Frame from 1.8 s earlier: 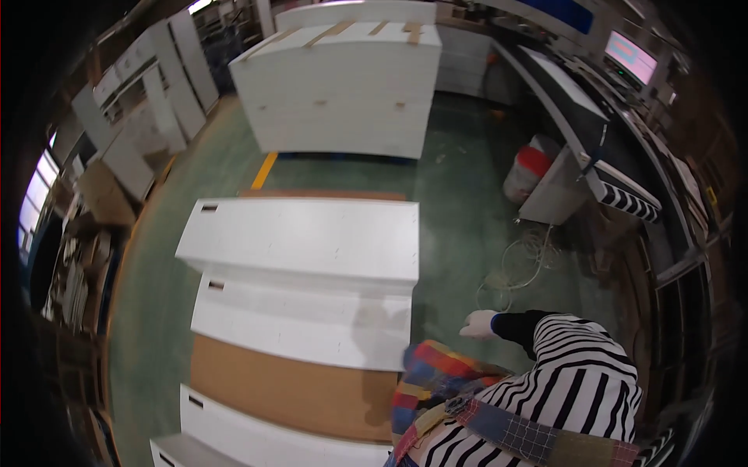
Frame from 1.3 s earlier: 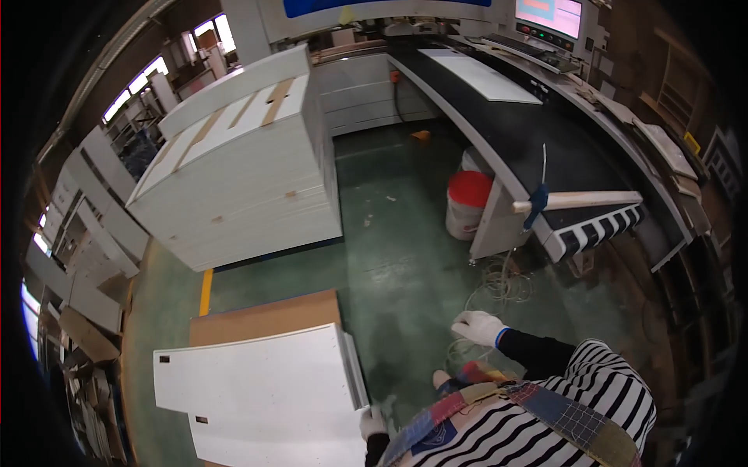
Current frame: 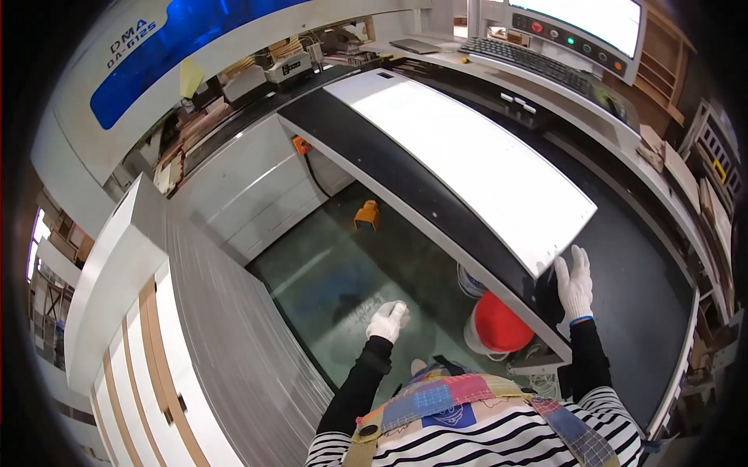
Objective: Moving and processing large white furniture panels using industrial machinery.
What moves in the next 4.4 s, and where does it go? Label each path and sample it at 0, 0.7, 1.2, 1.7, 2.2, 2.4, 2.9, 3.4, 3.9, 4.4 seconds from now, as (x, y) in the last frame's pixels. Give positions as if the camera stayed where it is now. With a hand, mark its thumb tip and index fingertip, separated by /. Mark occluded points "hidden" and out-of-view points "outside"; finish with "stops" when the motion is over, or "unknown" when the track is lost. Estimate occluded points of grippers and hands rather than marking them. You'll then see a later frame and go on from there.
long white panel with rectangular cutout: (470, 154) (450, 171) (463, 177) (489, 199) (484, 216) (485, 218) (518, 210) (634, 262) (662, 288) (665, 301)
left hand: (400, 306)/(401, 307) (398, 197)/(408, 220) (462, 231)/(463, 261) (365, 147)/(354, 134) (323, 148)/(315, 139) (315, 135)/(306, 141) (329, 143)/(322, 157) (483, 170)/(467, 185) (536, 184)/(517, 195) (528, 190)/(516, 185)
right hand: (560, 263)/(577, 250) (544, 332)/(573, 322) (515, 369)/(515, 364) (530, 297)/(510, 301) (491, 267)/(492, 266) (470, 266)/(468, 265) (540, 303)/(543, 298) (660, 355)/(658, 351) (667, 357)/(664, 354) (663, 348)/(655, 349)

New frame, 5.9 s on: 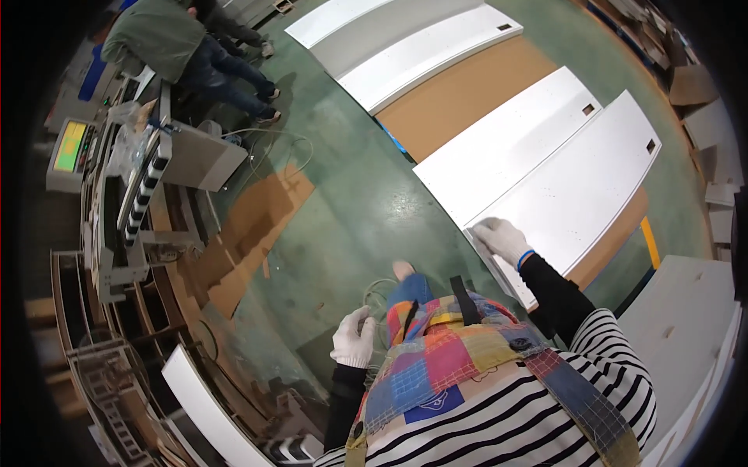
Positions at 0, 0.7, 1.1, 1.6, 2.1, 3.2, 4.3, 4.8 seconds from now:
long white panel with rectangular cutout: (505, 142) (505, 142) (505, 142) (491, 145) (508, 128) (478, 63) (628, 375) outside
left hand: (369, 319)/(364, 308) (368, 166)/(368, 168) (424, 172)/(422, 171) (430, 167)/(425, 163) (411, 169)/(405, 164) (417, 87)/(419, 99) (698, 190)/(711, 177) unknown
right hand: (479, 230)/(477, 236) (431, 207)/(431, 214) (440, 202)/(435, 208) (436, 189)/(428, 190) (434, 207)/(426, 203) (324, 294)/(327, 316) (384, 461)/(395, 443) outside

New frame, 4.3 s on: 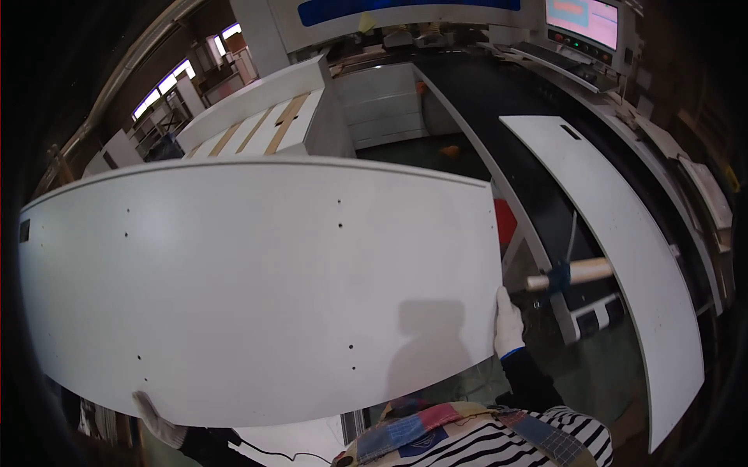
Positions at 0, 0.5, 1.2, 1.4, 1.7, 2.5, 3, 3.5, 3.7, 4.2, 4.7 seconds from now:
long white panel with rectangular cutout: (251, 286) (354, 121) (437, 70) (442, 69) (455, 65) (467, 61) (479, 70) (474, 66) stops
left hand: (150, 397)/(136, 385) (248, 147)/(245, 134) (410, 84)/(414, 87) (424, 82)/(426, 89) (443, 80)/(443, 88) (456, 70)/(458, 74) (450, 67)/(452, 64) (451, 72)/(452, 68) (453, 70)/(454, 66) stops
right hand: (505, 289)/(492, 297) (547, 195)/(536, 200) (543, 156)/(549, 175) (510, 130)/(516, 147) (511, 125)/(514, 134) (529, 111)/(520, 119) (516, 105)/(516, 114) (510, 112)/(510, 120) (515, 116)/(514, 124) (522, 117)/(521, 126) (527, 118)/(530, 129)

